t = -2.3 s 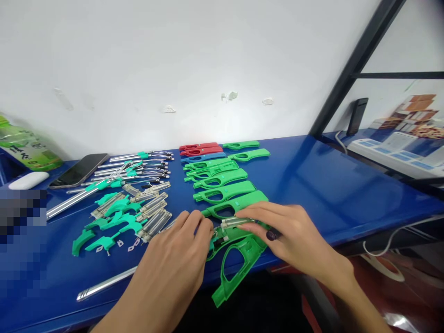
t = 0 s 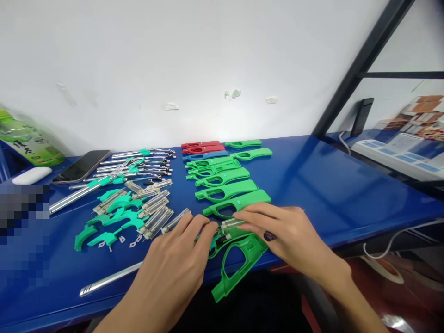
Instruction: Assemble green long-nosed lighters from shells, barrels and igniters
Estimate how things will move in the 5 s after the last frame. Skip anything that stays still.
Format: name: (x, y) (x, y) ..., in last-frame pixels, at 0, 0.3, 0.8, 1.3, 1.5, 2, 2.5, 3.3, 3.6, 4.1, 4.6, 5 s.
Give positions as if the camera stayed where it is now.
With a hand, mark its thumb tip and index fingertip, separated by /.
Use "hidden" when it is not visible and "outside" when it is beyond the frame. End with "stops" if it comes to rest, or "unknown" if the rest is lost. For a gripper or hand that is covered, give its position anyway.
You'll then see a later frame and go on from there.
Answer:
green long-nosed lighter body with metal barrel: (215, 243) (213, 240) (213, 240) (213, 240) (213, 239) (213, 239) (212, 240) (207, 243) (207, 243) (208, 241) (207, 241) (205, 239)
green lighter shell half: (243, 260) (243, 260) (243, 260) (243, 260) (245, 260) (251, 264) (252, 264) (251, 264) (254, 262) (254, 262) (270, 284) (267, 208)
small purple and red screwdriver: (269, 236) (270, 237) (271, 238) (268, 236) (266, 235) (265, 238) (264, 242) (264, 240) (274, 217) (286, 189) (293, 187) (293, 187)
left hand: (198, 241)/(215, 230) (209, 255)/(210, 233) (208, 255)/(210, 235) (209, 253)/(211, 234) (209, 253)/(210, 232) (209, 252)/(211, 233) (205, 256)/(210, 234) (220, 253)/(230, 231) (218, 254)/(229, 233) (217, 253)/(229, 229) (218, 252)/(230, 229) (218, 246)/(230, 228)
right hand: (246, 225)/(235, 217) (246, 226)/(234, 219) (243, 227)/(236, 224) (241, 225)/(241, 225) (241, 225)/(242, 224) (241, 232)/(236, 224) (250, 227)/(232, 225) (247, 228)/(231, 221) (303, 188)/(288, 188) (281, 200)/(275, 190) (279, 261)/(265, 255) (282, 222)/(264, 198)

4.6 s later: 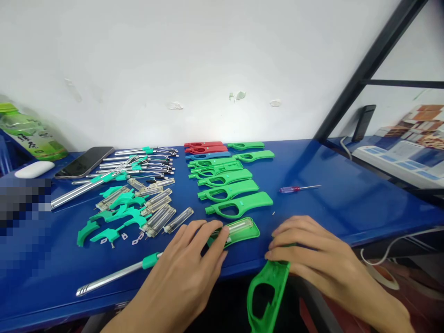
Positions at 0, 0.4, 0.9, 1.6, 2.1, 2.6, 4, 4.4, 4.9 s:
green long-nosed lighter body with metal barrel: (210, 240) (208, 239) (189, 252) (190, 257) (191, 260) (191, 259) (189, 259) (186, 252) (193, 252)
green lighter shell half: (273, 285) (271, 210) (235, 228) (222, 240) (224, 246) stops
left hand: (221, 252)/(233, 229) (221, 246)/(233, 229) (173, 246)/(191, 221) (172, 252)/(186, 248) (173, 253)/(189, 245) (173, 253)/(188, 247) (174, 254)/(185, 259) (170, 266)/(202, 254) (176, 264)/(199, 265)
right hand: (281, 263)/(267, 257) (285, 224)/(268, 200) (247, 238)/(237, 217) (233, 247)/(221, 228) (238, 253)/(226, 235) (238, 251)/(225, 232) (242, 253)/(225, 233) stops

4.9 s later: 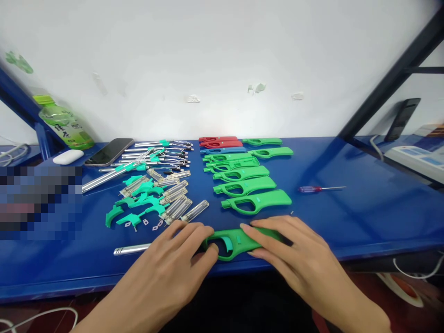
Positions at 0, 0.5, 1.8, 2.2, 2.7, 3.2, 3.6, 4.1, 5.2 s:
green long-nosed lighter body with metal barrel: (210, 241) (201, 242) (210, 249) (213, 247) (207, 252) (211, 263) (210, 271) (202, 250) (233, 242)
green lighter shell half: (241, 240) (243, 243) (252, 249) (254, 246) (251, 255) (259, 268) (247, 273) (245, 250) hidden
left hand: (194, 251)/(215, 255) (182, 250)/(201, 234) (185, 245)/(211, 234) (184, 250)/(211, 236) (198, 256)/(212, 232) (178, 261)/(207, 249) (177, 275)/(205, 259) (191, 263)/(202, 239) (219, 262)/(234, 234)
right hand: (259, 249)/(243, 228) (261, 253)/(244, 231) (276, 256)/(257, 236) (278, 255)/(258, 234) (268, 264)/(255, 243) (272, 272)/(260, 251) (271, 284)/(252, 260) (306, 232)/(281, 210) (271, 248)/(253, 229)

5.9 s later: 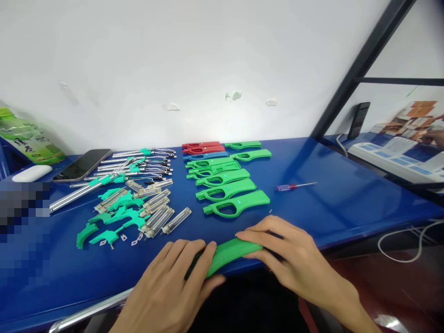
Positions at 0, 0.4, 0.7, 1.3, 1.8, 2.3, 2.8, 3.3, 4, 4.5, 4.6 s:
green long-nosed lighter body with metal barrel: (218, 257) (217, 253) (213, 248) (212, 247) (198, 251) (214, 250) (211, 247) (213, 247) (213, 246) (200, 250) (203, 252)
tiny silver screw: (271, 211) (271, 211) (271, 211) (269, 212) (251, 224) hidden hidden hidden hidden (248, 231) (244, 235)
left hand: (210, 273)/(215, 244) (209, 271)/(215, 240) (206, 262)/(211, 237) (206, 263)/(211, 232) (173, 266)/(218, 237) (228, 265)/(236, 235) (224, 256)/(240, 233) (218, 258)/(240, 237) (217, 259)/(240, 237) (225, 256)/(237, 241) (226, 257)/(237, 243)
right hand: (249, 249)/(236, 237) (243, 242)/(239, 234) (288, 198)/(280, 196) (274, 207)/(273, 214) (269, 230)/(250, 223) (265, 244)/(235, 244) (264, 245)/(239, 247) (261, 250)/(240, 255) (260, 252)/(236, 259) (253, 232)/(247, 235) (246, 235)/(246, 237)

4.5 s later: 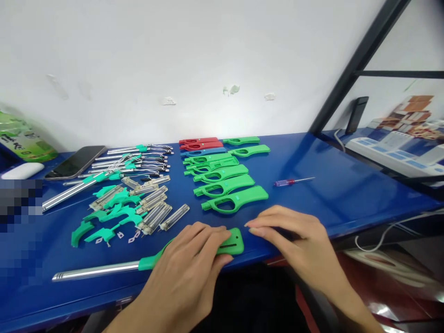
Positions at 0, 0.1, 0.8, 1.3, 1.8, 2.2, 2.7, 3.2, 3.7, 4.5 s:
small purple and red screwdriver: (291, 181) (291, 181) (291, 181) (291, 181) (291, 181) (288, 184) (286, 211) (265, 210) (257, 216) (248, 219)
tiny silver screw: (246, 226) (242, 230) (236, 232) (236, 234) stops
right hand: (251, 227)/(246, 230) (245, 230)/(244, 232) (243, 229)/(237, 236) (248, 238)/(235, 240) (275, 221)/(261, 217) (286, 187)/(277, 179) (295, 202)/(311, 177) (272, 203)/(277, 182) (260, 217)/(266, 190) (249, 216)/(244, 193)

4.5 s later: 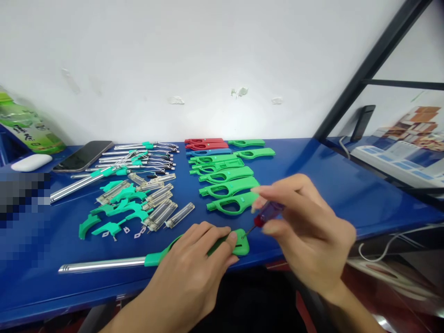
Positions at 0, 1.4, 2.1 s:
right hand: (261, 217)/(260, 193) (269, 209)/(257, 188) (263, 214)/(249, 189)

